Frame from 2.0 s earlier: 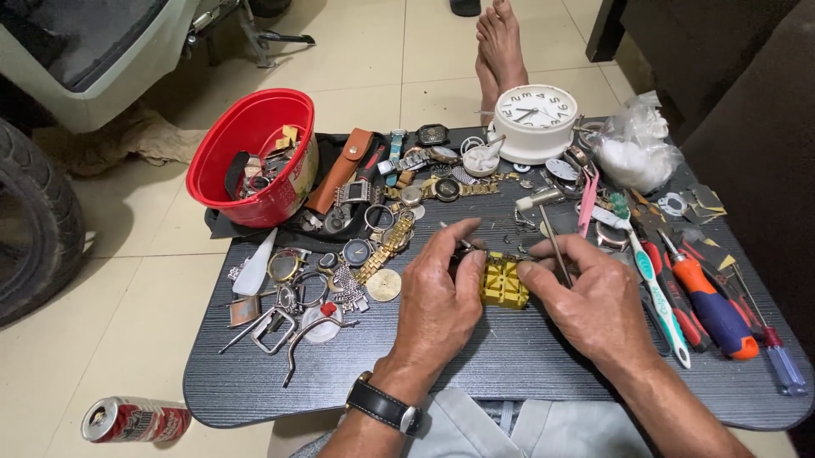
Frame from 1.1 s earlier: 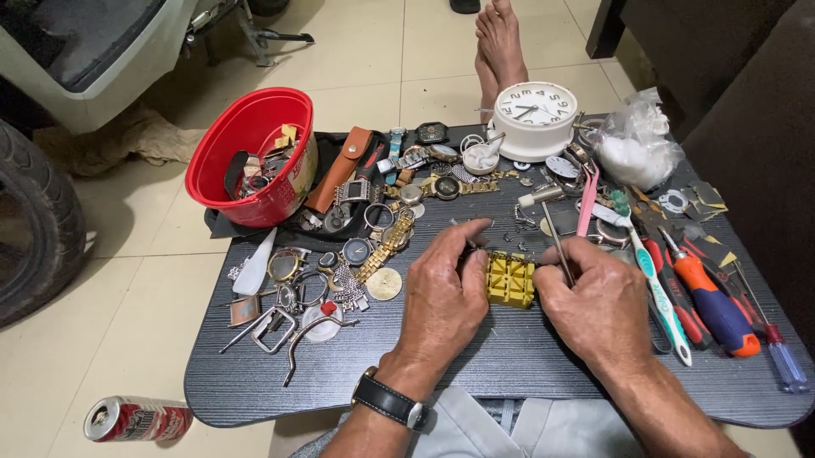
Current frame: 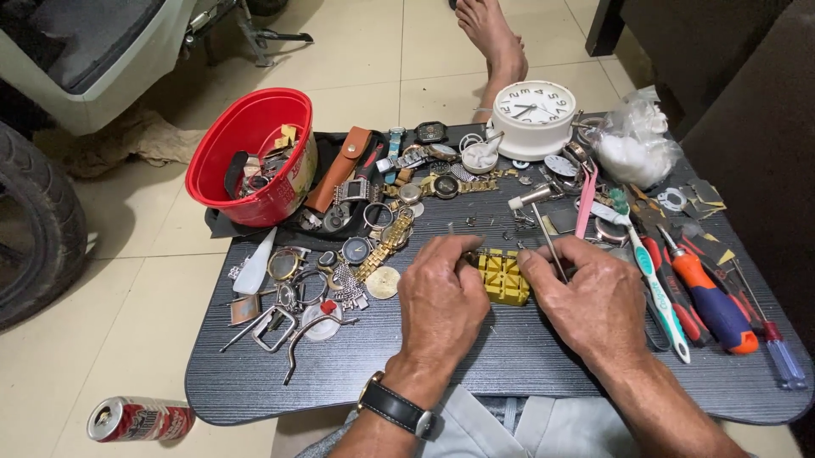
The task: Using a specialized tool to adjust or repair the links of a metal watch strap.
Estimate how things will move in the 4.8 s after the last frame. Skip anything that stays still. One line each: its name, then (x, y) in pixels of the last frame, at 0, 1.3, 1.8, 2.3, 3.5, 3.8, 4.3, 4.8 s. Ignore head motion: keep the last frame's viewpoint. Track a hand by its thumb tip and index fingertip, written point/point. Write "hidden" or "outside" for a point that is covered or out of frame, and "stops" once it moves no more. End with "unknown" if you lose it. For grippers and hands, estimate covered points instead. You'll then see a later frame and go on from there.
thin metal pin punch: (466, 252) (453, 234) (463, 231) (465, 229) (465, 230) (467, 229) (461, 238) (459, 243)
left hand: (460, 262)/(477, 240) (461, 243)/(468, 231) (464, 239)/(477, 240) (467, 237)/(480, 233) (469, 236)/(480, 231) (471, 238)/(482, 233) (469, 246)/(476, 243) (469, 253)/(475, 260)

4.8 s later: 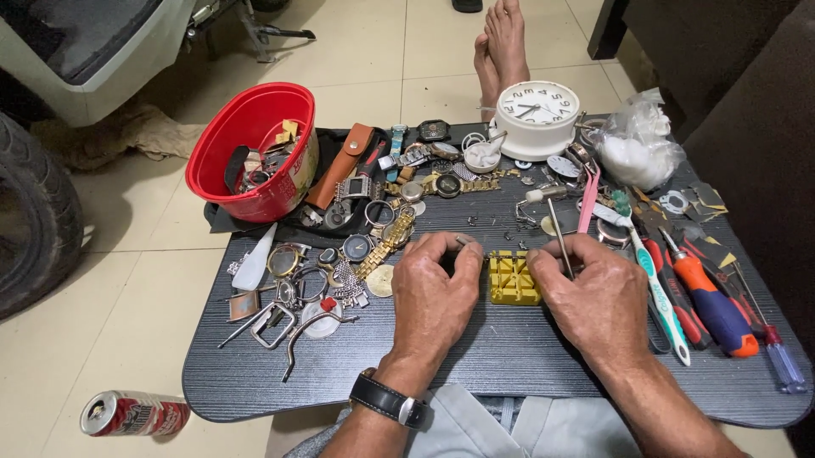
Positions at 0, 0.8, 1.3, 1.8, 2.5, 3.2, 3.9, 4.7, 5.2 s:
left hand: (471, 252)/(477, 258) (470, 244)/(479, 251) (469, 243)/(478, 250) (468, 242)/(479, 247) (470, 242)/(479, 247) (469, 246)/(480, 248) (477, 242)/(487, 244) (468, 244)/(479, 245) (470, 245)/(479, 249)

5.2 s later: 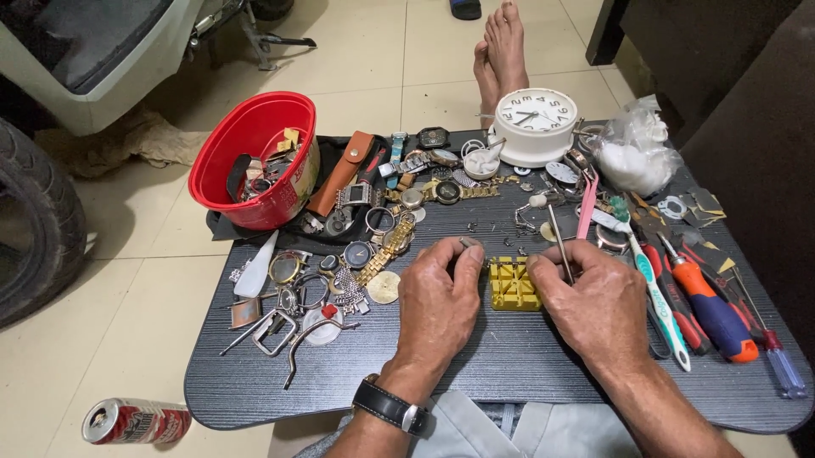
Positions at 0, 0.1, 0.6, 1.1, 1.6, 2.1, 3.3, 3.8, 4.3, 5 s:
small watchmaker's hammer: (558, 237) (558, 237) (557, 238) (558, 238) (559, 238) (557, 237) (533, 247) (548, 238) stops
thin metal pin punch: (463, 242) (464, 242) (463, 242) (463, 243) (474, 243) (483, 242) (497, 244) (484, 241) (466, 241) (458, 244)
left hand: (472, 253)/(481, 256) (472, 252)/(480, 255) (470, 252)/(479, 254) (469, 249)/(478, 252) (475, 248)/(486, 251) (483, 251)/(494, 249) (496, 262)/(499, 246) (488, 259)/(489, 262) (474, 254)/(478, 246) (470, 268)/(486, 252)
right hand: (539, 267)/(545, 266) (539, 268)/(542, 266) (537, 267)/(546, 266) (539, 267)/(546, 266) (536, 268)/(545, 267) (545, 264)/(545, 263) (552, 279)/(548, 274) (544, 260)/(546, 265) (545, 265)/(540, 269) (545, 277)/(539, 269)

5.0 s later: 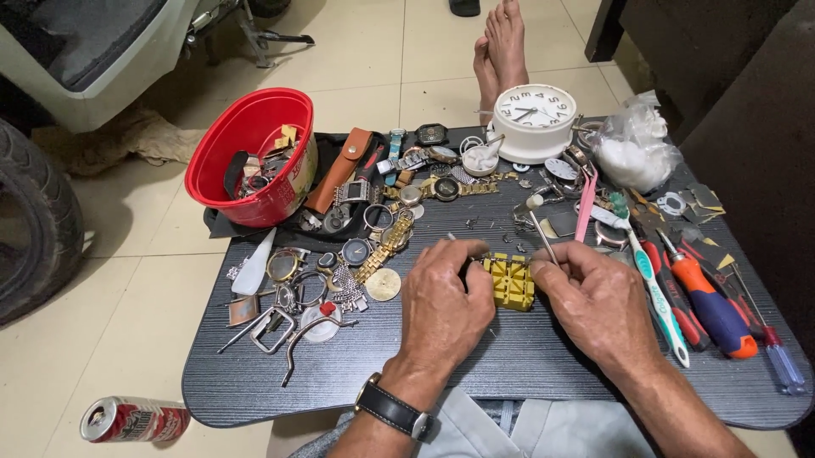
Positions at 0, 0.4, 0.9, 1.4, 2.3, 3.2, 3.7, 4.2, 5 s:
yellow watch band holder block: (509, 282) (510, 281) (520, 282) (522, 283) (529, 285) (527, 288) (529, 298) (522, 297) (520, 284)
small watchmaker's hammer: (542, 237) (536, 239) (542, 230) (544, 227) (554, 200) (542, 217) (538, 236) (534, 235) (546, 231)
wristwatch with metal link strap: (507, 258) (508, 256) (520, 258) (523, 257) (527, 255) (522, 257) (520, 259) (501, 262) (518, 241)
thin metal pin punch: (456, 240) (460, 239) (477, 235) (495, 232) (494, 231) (481, 225) (490, 229) (478, 234) (478, 232)
left hand: (469, 264)/(485, 248) (471, 261)/(489, 246) (492, 258)/(501, 248) (517, 266)/(522, 254) (508, 263)/(515, 258) (501, 254)/(505, 248) (503, 256)/(514, 250) (508, 272)/(505, 248) (495, 262)/(500, 256)
right hand: (544, 273)/(538, 265) (538, 267)/(534, 263) (546, 255)/(544, 262) (540, 246)/(540, 256) (529, 224)/(526, 226) (542, 255)/(534, 243) (530, 261)/(528, 246) (532, 255)/(528, 253) (534, 260)/(540, 257)

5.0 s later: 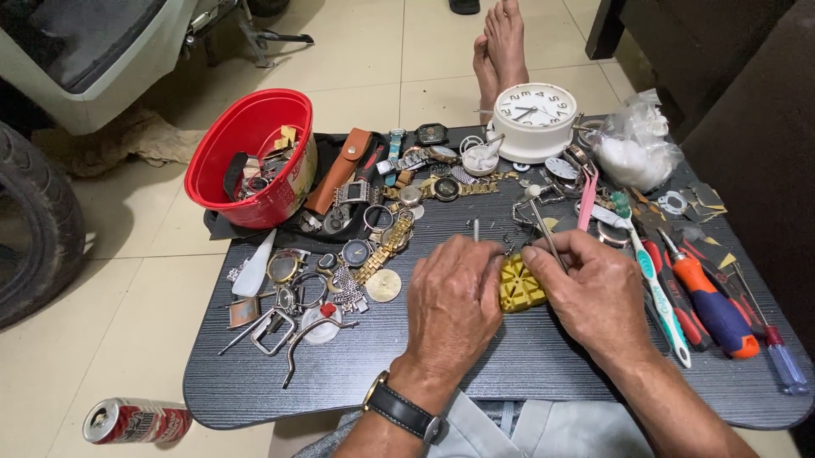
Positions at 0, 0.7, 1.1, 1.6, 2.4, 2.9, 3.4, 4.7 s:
small watchmaker's hammer: (545, 230) (535, 241) (542, 234) (532, 238) (539, 231) (554, 224) (551, 224) (559, 222)
wristwatch with metal link strap: (517, 240) (514, 253) (508, 261) (507, 261) (512, 259) (529, 249) stops
thin metal pin punch: (476, 232) (482, 238) (477, 238) (472, 237) (468, 234) (440, 222) (487, 235) (496, 238)
left hand: (494, 261)/(498, 256) (499, 265)/(498, 264) (484, 266)/(495, 259) (483, 263)/(494, 257) (477, 260)/(489, 248) (451, 255)/(453, 215) (508, 235)/(494, 216) (503, 249)/(509, 244)
right hand: (533, 259)/(539, 256) (522, 272)/(524, 271) (529, 261)/(524, 261) (528, 267)/(518, 261) (536, 268)/(531, 259) (550, 261)/(542, 251) (550, 264)/(542, 247) (550, 257)/(547, 242)

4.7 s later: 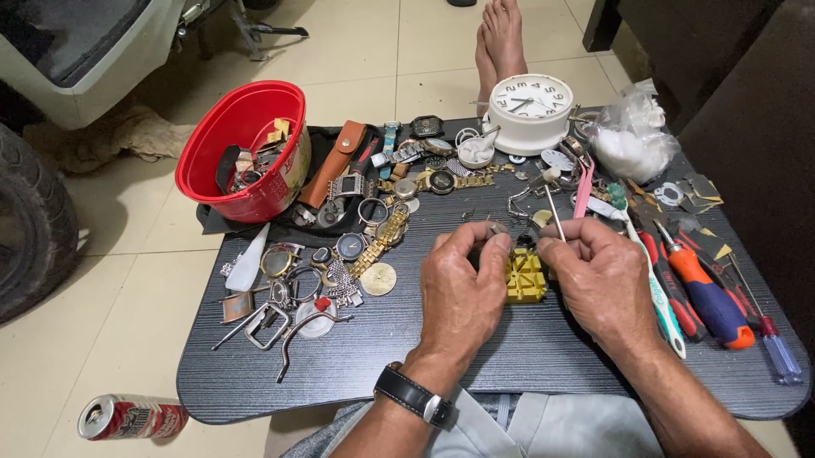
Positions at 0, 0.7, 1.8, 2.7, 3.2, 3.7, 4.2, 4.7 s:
small watchmaker's hammer: (555, 215) (552, 214) (549, 210) (553, 251) (560, 242) (569, 235) (589, 221) (592, 218)
thin metal pin punch: (492, 232) (492, 231) (503, 230) (528, 230) stops
left hand: (499, 242)/(505, 237) (500, 242)/(506, 237) (503, 233)/(509, 228) (524, 246)/(528, 234) stops
right hand: (546, 251)/(543, 236) (543, 250)/(542, 233) (554, 235)/(542, 238) (563, 282)/(568, 264) (580, 285)/(578, 263) (593, 273)/(589, 248) (607, 268)/(608, 242) (610, 259)/(615, 227)

